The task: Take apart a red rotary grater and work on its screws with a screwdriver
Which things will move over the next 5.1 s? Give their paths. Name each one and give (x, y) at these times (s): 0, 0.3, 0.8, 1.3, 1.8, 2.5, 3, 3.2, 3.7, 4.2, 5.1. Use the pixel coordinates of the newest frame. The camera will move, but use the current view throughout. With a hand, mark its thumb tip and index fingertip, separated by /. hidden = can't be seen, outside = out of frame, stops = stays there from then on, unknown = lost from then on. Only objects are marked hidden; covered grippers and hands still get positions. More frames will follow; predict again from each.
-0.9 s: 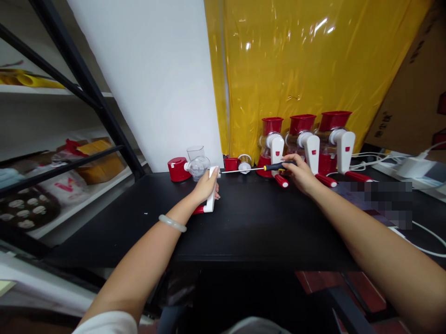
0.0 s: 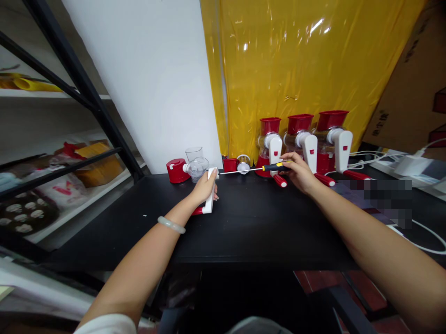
right hand: (281, 160)/(283, 159) (283, 155)/(281, 163) (281, 161)/(283, 159) (281, 158)/(281, 163) (287, 153)/(282, 162) (284, 155)/(283, 161) (278, 161)/(282, 159) (283, 158)/(285, 160) (281, 157)/(284, 160) (293, 151)/(286, 162) (284, 155)/(285, 167)

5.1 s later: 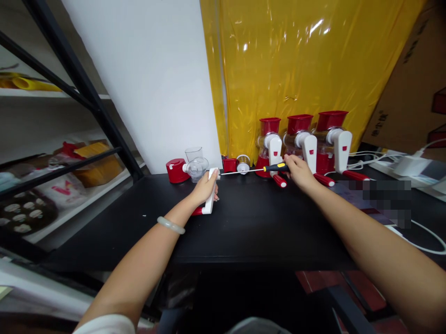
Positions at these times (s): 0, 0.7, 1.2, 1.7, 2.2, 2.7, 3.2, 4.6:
white crank handle with red grip: (210, 195) (210, 195) (216, 181) (221, 186) stops
black and yellow screwdriver: (263, 169) (264, 168) (269, 157) (271, 163) stops
left hand: (217, 169)/(217, 176) (219, 170)/(218, 177) (227, 161)/(222, 167) (227, 166)/(224, 172) stops
right hand: (283, 155)/(284, 167) (295, 150)/(284, 163) (289, 143)/(289, 149) (291, 152)/(289, 156) (289, 151)/(289, 158) (289, 151)/(290, 159) (293, 150)/(289, 159) (286, 156)/(287, 160)

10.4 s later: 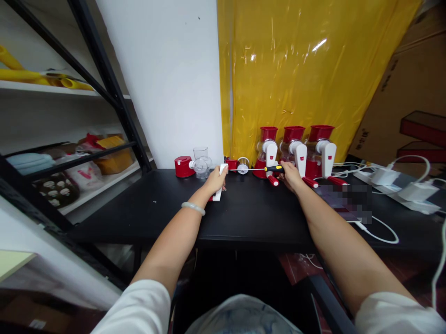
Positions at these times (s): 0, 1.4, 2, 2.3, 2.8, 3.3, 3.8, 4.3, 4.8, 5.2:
left hand: (227, 166)/(225, 172) (227, 167)/(225, 173) (227, 167)/(224, 173) (227, 166)/(225, 173) (227, 167)/(224, 173) (228, 167)/(225, 173) (226, 167)/(224, 173) (227, 167)/(225, 173) (230, 175)/(224, 172) (226, 177)/(223, 172)

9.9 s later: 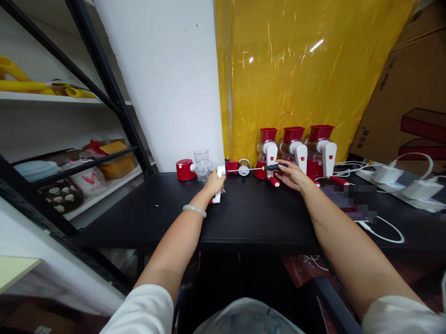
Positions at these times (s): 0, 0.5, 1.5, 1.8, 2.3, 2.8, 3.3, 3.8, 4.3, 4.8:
right hand: (277, 167)/(278, 162) (284, 154)/(280, 167) (282, 155)/(282, 165) (276, 159)/(281, 164) (282, 158)/(282, 165) (277, 163)/(281, 163) (277, 159)/(280, 165) (280, 157)/(281, 166) unknown

